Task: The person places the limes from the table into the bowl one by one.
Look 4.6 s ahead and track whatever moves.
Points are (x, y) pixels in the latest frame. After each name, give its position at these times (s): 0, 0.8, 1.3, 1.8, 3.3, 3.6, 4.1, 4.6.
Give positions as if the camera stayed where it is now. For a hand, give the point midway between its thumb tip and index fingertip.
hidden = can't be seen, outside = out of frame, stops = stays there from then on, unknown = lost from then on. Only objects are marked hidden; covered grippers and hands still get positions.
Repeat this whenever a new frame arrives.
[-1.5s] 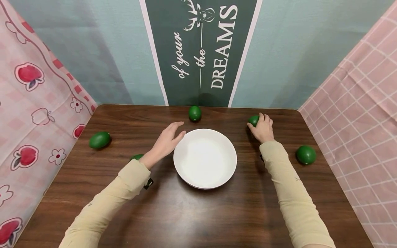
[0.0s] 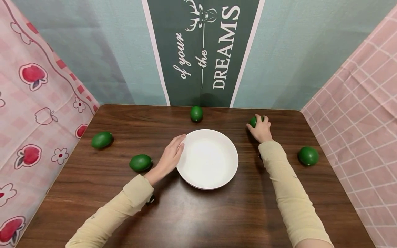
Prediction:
green lime: (256, 123) (256, 124) (256, 124) (256, 120) (256, 120) (255, 122) (252, 125) (249, 128)
right hand: (258, 119) (257, 123) (257, 122) (256, 118) (255, 120) (253, 122) (250, 126) (246, 130)

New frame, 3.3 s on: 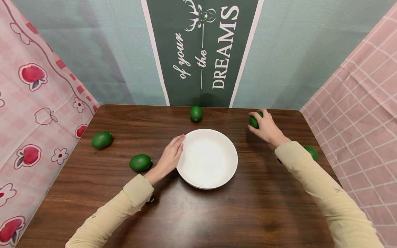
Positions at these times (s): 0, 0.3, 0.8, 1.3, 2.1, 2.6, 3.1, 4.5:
green lime: (256, 120) (254, 122) (251, 125) (248, 128) (242, 132) (239, 136) (235, 139) (226, 149)
right hand: (254, 120) (253, 122) (249, 126) (245, 129) (239, 135) (236, 139) (231, 143) (223, 155)

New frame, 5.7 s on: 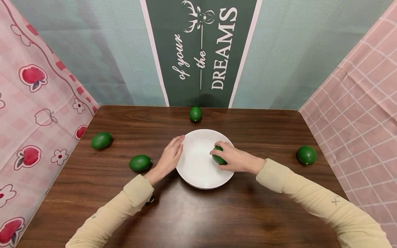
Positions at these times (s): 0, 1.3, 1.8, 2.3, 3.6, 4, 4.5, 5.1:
green lime: (220, 155) (209, 165) stops
right hand: (218, 162) (225, 154) (231, 152) (238, 150) (257, 150) (265, 149) (273, 147) (280, 145)

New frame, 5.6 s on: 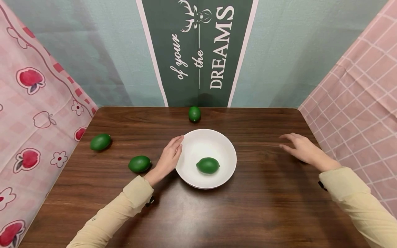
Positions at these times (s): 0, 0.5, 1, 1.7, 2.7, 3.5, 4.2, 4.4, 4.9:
green lime: (306, 153) (306, 153) (306, 153) (306, 153) (306, 153) (304, 152) (302, 150) (301, 149) (295, 147)
right hand: (286, 142) (292, 141) (297, 141) (305, 141) (311, 144) (308, 147) (305, 146) (303, 145) (297, 143)

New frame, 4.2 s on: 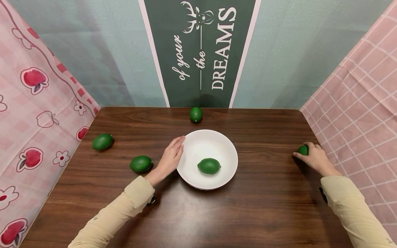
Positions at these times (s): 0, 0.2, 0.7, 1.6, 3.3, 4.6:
green lime: (304, 152) (303, 150) (297, 148) (288, 145) (272, 143) (261, 144)
right hand: (307, 147) (305, 147) (299, 145) (290, 142) (273, 140) (260, 142)

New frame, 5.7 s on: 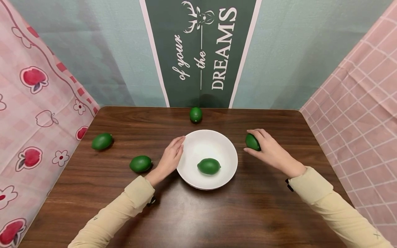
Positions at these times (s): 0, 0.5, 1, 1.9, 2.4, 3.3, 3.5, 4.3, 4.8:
green lime: (253, 143) (246, 142) (237, 143) (227, 147) (223, 150) (195, 156) stops
right hand: (251, 141) (244, 141) (235, 142) (225, 148) (221, 151) (225, 148) (227, 147) (228, 146) (230, 144)

